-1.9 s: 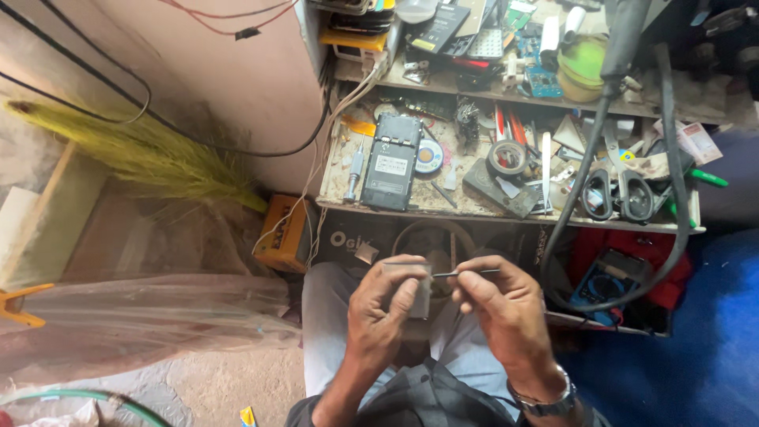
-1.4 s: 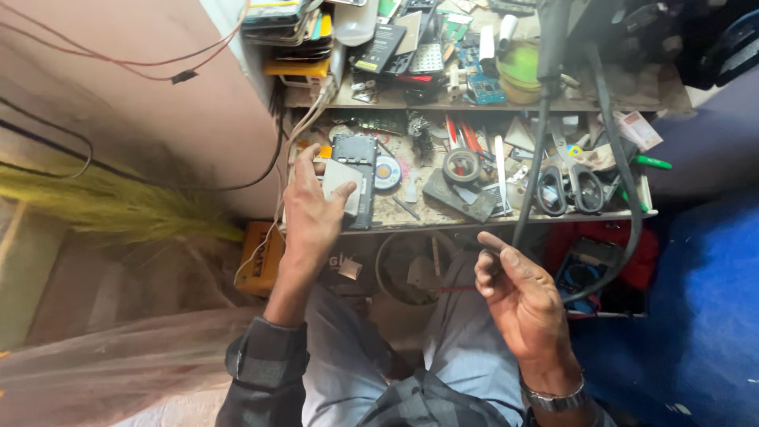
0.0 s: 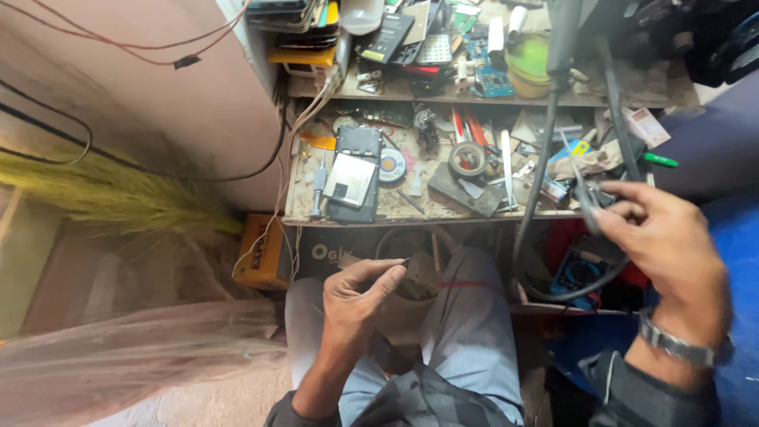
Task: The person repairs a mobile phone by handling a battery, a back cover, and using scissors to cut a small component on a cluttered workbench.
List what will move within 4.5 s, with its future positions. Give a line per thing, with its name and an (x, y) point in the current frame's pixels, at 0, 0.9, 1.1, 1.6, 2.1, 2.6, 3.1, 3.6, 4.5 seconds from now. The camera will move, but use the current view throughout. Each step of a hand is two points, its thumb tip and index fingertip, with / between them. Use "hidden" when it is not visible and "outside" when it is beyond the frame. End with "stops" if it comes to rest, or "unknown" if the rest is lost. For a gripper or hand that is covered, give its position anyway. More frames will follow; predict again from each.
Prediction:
thin black plastic strip: (403, 262) (407, 274) (404, 292) (405, 303) (403, 306) (404, 324) (413, 335) (371, 312) (388, 315)
black-handled scissors: (587, 202) (462, 317) (434, 325) (433, 335) (428, 340) (427, 358) (430, 361) (449, 356) (420, 347)
left hand: (401, 274)/(402, 264) (396, 282)/(403, 275) (396, 299)/(405, 291) (396, 310)/(405, 307) (399, 313)/(409, 309) (399, 325)/(408, 326) (403, 329)/(412, 334) (373, 312)/(378, 308) (378, 318)/(378, 313)
right hand: (592, 213)/(602, 186) (468, 368)/(458, 303) (440, 377)/(438, 315) (432, 383)/(431, 324) (424, 382)/(429, 332) (426, 389)/(428, 355) (424, 386)/(430, 366) (439, 390)/(439, 350) (406, 378)/(419, 335)

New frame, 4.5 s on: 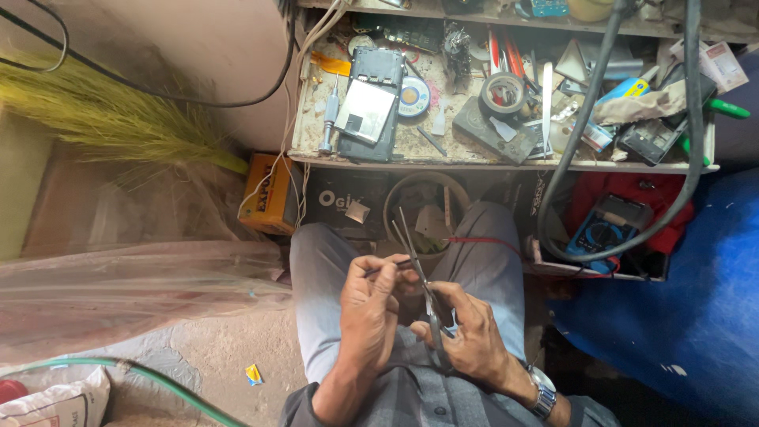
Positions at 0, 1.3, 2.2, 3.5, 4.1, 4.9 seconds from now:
silver phone battery: (364, 111) (364, 111) (364, 111) (371, 106) (391, 146) (411, 228)
thin black plastic strip: (397, 264) (394, 269) (440, 199) (487, 190) (496, 172) (416, 217)
black-handled scissors: (429, 299) (450, 307) (639, 120) stops
left hand: (387, 267)/(387, 262) (393, 271)/(386, 261) (416, 205)/(421, 193) (393, 117)/(345, 58) (400, 141)/(401, 129) (416, 232)/(418, 213)
right hand: (413, 329)/(428, 287) (435, 338)/(446, 302) (525, 168)/(525, 144) (504, 212)/(506, 197) (511, 194)/(511, 180) (443, 230)/(441, 212)

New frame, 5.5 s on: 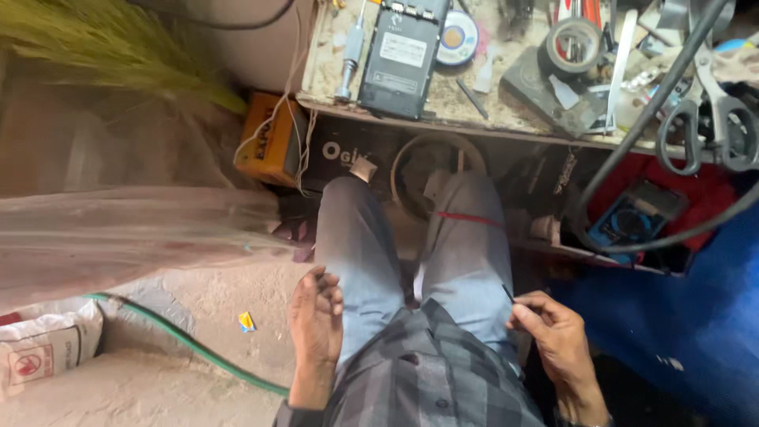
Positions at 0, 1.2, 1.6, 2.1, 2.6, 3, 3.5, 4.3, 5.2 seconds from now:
silver phone battery: hidden hidden hidden hidden (307, 328) (376, 287) (408, 303) (405, 309) (399, 313)
thin black plastic strip: (509, 294) (525, 324) (543, 331) (549, 332) (521, 300) (406, 268) (401, 284) (403, 300) (401, 301)
left hand: (303, 277)/(318, 265) (314, 350)/(317, 345) (343, 361)/(346, 358) (348, 366)/(352, 363) (303, 333)/(304, 322) (371, 300)/(358, 276) (406, 310)/(412, 291) (396, 308)/(403, 286) (386, 301)/(397, 291)
right hand: (517, 303)/(511, 299) (535, 335)/(528, 333) (551, 345)/(544, 343) (561, 344)/(553, 342) (541, 313)/(530, 309) (432, 286)/(428, 277) (426, 297)/(429, 284) (425, 314)/(428, 299) (420, 325)/(423, 295)

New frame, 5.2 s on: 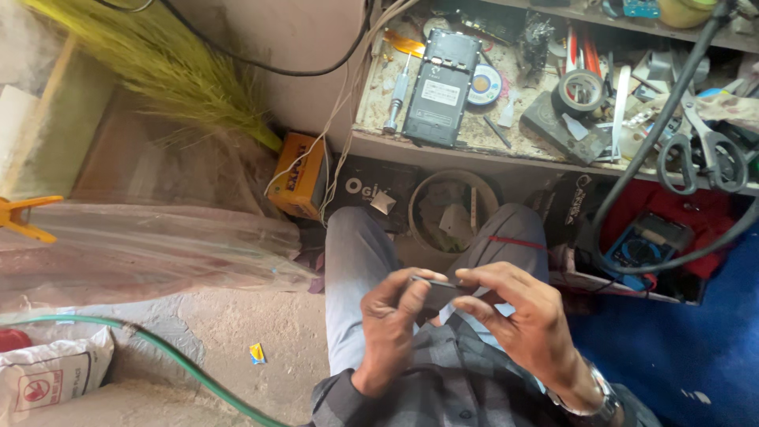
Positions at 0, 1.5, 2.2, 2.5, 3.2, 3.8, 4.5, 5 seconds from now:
silver phone battery: (435, 295) (424, 295) (423, 296) (421, 294) (425, 296) (397, 328) (461, 290) (464, 90)
thin black plastic strip: (439, 282) (425, 273) (421, 274) (420, 273) (421, 273) (456, 257) (505, 234) (542, 216)
left hand: (423, 284)/(432, 276) (404, 276)/(416, 268) (399, 277)/(411, 271) (398, 275)/(409, 269) (401, 277)/(412, 268) (386, 286)/(400, 315) (476, 249)/(472, 226) (481, 66)/(452, 62)
right hand: (459, 302)/(462, 274) (455, 295)/(450, 279) (451, 292)/(449, 274) (449, 284)/(454, 270) (451, 280)/(457, 270) (492, 264)/(484, 262) (542, 238)/(532, 238) (579, 231)/(568, 229)

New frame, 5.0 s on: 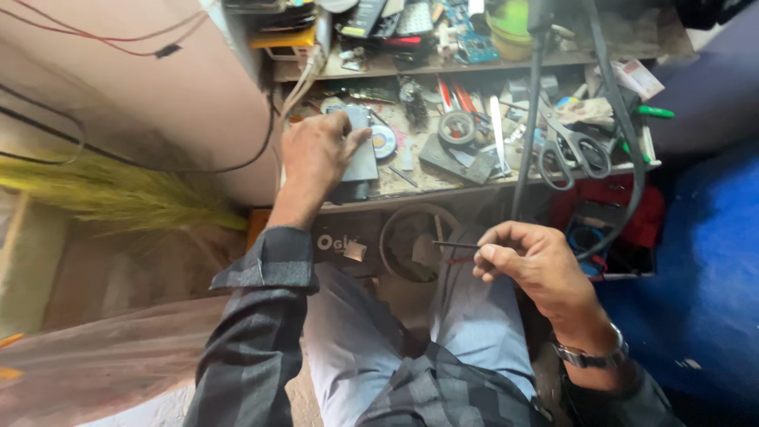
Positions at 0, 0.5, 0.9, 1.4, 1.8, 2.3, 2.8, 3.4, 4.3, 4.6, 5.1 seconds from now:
thin black plastic strip: (455, 244) (448, 249) (453, 247) (431, 240) (414, 241) (420, 263) (419, 275) (413, 279) (400, 279) (394, 280) (392, 244)
black-handled scissors: (562, 135) (562, 135) (562, 135) (562, 143) (581, 209) (450, 311) (441, 314) (431, 317) (464, 320) (567, 187) (551, 133)
left hand: (370, 133)/(346, 134) (447, 256)/(446, 244) (447, 250)/(442, 247) (424, 242)/(423, 240) (408, 246)/(407, 245) (413, 266)/(415, 267) (412, 276)/(414, 277) (411, 278)/(412, 282) (390, 284)/(394, 275) (387, 289)/(388, 277) (372, 265)/(372, 246)
right hand: (487, 250)/(481, 250) (464, 251)/(457, 253) (472, 245)/(468, 236) (557, 176)/(582, 145) (581, 252)/(564, 215) (442, 363)/(443, 292) (436, 350)/(437, 297) (423, 330)/(421, 312) (462, 352)/(466, 305) (558, 213)/(583, 191) (531, 162)/(546, 144)

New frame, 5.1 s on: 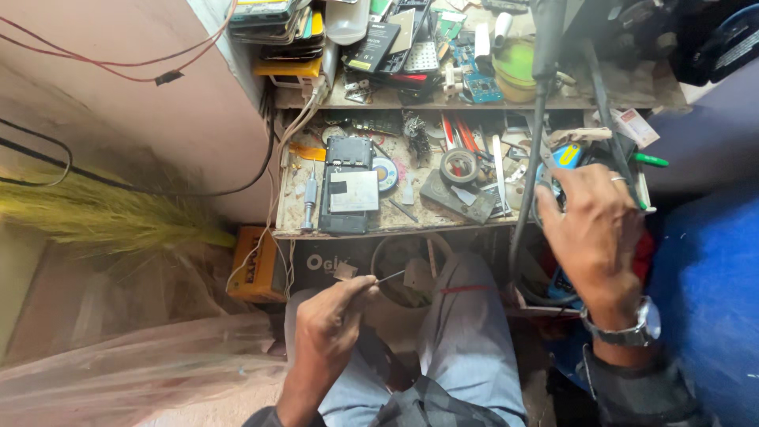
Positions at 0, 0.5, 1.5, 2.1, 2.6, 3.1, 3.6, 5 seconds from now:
silver phone battery: (353, 191) (353, 191) (353, 191) (369, 193) (377, 220) (398, 296) (388, 303) (399, 302)
thin black plastic strip: (390, 276) (412, 244) (423, 218) stops
black-handled scissors: (551, 168) (560, 181) stops
small white glue tube: (464, 196) (466, 197) (474, 190) (494, 214) (474, 224) (401, 277) (383, 290) (417, 290)
left hand: (370, 297)/(370, 278) (395, 254)/(392, 245) (386, 210)/(396, 197) (370, 210)/(369, 163) (378, 225)/(380, 215) (407, 299)/(406, 293) (405, 303)/(403, 297) (401, 306)/(403, 297)
right hand: (532, 198)/(547, 180) (469, 205)/(481, 197) (483, 199)/(484, 188) (506, 218)/(498, 214) (484, 229)/(476, 218) (412, 275)/(410, 266) (398, 291)/(396, 271) (429, 289)/(428, 277)

